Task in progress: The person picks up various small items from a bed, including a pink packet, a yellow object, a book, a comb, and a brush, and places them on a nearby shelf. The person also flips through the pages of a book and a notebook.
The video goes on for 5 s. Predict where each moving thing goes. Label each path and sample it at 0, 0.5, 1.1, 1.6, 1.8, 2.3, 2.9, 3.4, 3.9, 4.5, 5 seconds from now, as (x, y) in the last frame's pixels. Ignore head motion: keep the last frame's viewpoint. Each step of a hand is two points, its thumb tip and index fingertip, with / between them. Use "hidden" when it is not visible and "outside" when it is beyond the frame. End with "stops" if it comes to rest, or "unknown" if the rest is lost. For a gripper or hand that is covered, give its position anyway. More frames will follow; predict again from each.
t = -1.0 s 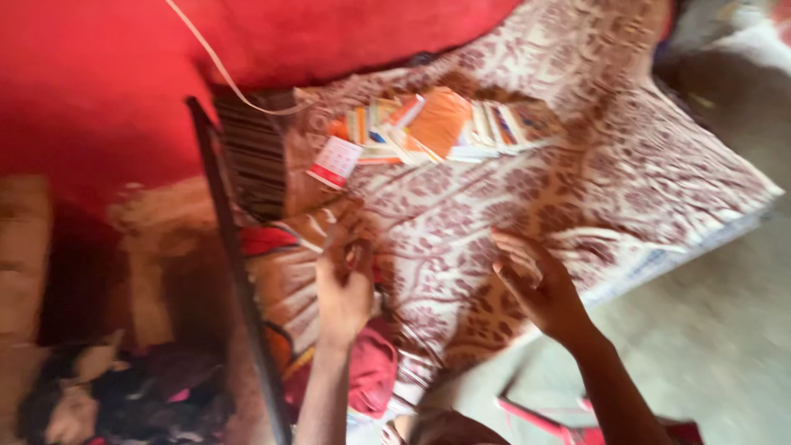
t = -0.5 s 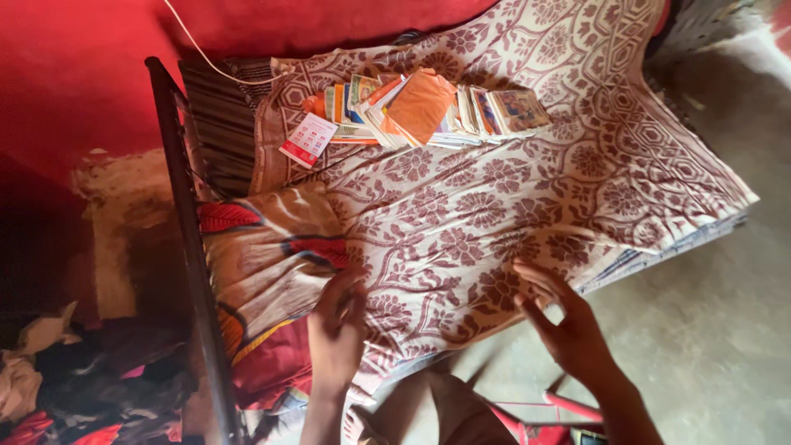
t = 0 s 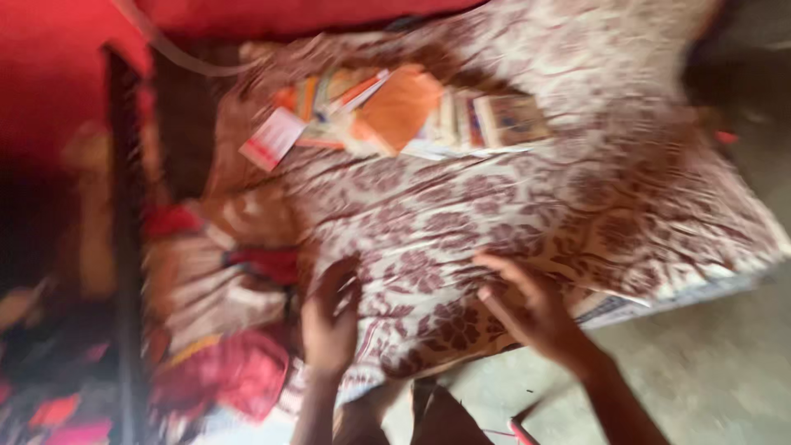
worn tan illustrated textbook: (517, 120) (517, 120) (517, 120) (517, 120) (525, 119) (517, 128) (532, 133) (502, 228) stops
cream book with yellow picture: hidden hidden hidden hidden hidden hidden (524, 106) (524, 106) (521, 114) (538, 120) (511, 230)
left hand: (362, 281)/(359, 257) (467, 185)/(468, 168) (541, 169)/(539, 160) (557, 147)/(542, 140) (529, 118)/(515, 98) (514, 128)/(501, 95) (522, 134)/(512, 128) (485, 241)/(463, 239) (513, 141)/(482, 144) (543, 128)/(530, 131) (532, 238)/(512, 251)
right hand: (487, 292)/(483, 258) (561, 246)/(567, 203) (586, 182)/(590, 146) (553, 187)/(548, 147) (552, 186)/(548, 147) (553, 171)/(551, 146) (548, 190)/(553, 146) stops

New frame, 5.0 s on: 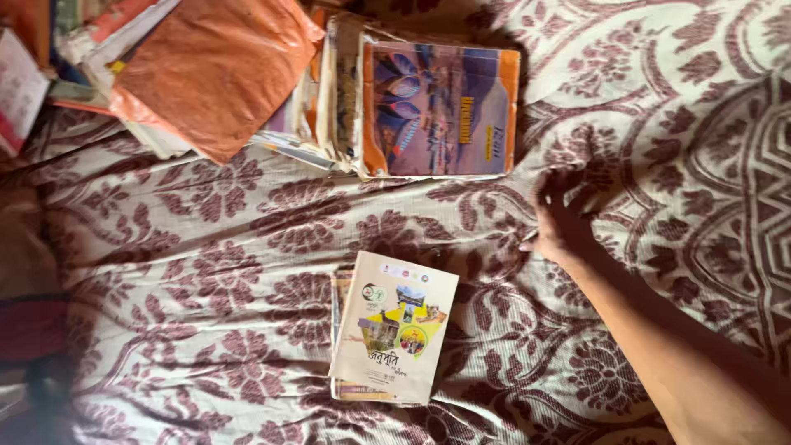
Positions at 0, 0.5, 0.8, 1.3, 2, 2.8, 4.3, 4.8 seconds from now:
purple and orange notebook: (439, 111) (439, 111) (436, 112) (439, 147) (411, 315) stops
worn notebook with baby photo cover: (347, 96) (347, 96) (347, 96) (347, 96) (347, 96) (424, 106) (415, 329) (421, 343)
left hand: (434, 363)/(407, 357) (446, 136)/(357, 127) (432, 136)/(338, 118) (405, 200)/(367, 195) (417, 257)/(410, 242) (439, 47)/(442, 25) (386, 357)/(351, 319) (398, 360)/(343, 334)
right hand: (518, 248)/(541, 168) (517, 253)/(541, 173) (519, 247)/(546, 170) (522, 237)/(543, 163) (512, 240)/(542, 169) (525, 243)/(543, 171) (452, 375)/(473, 347) (453, 390)/(473, 361)

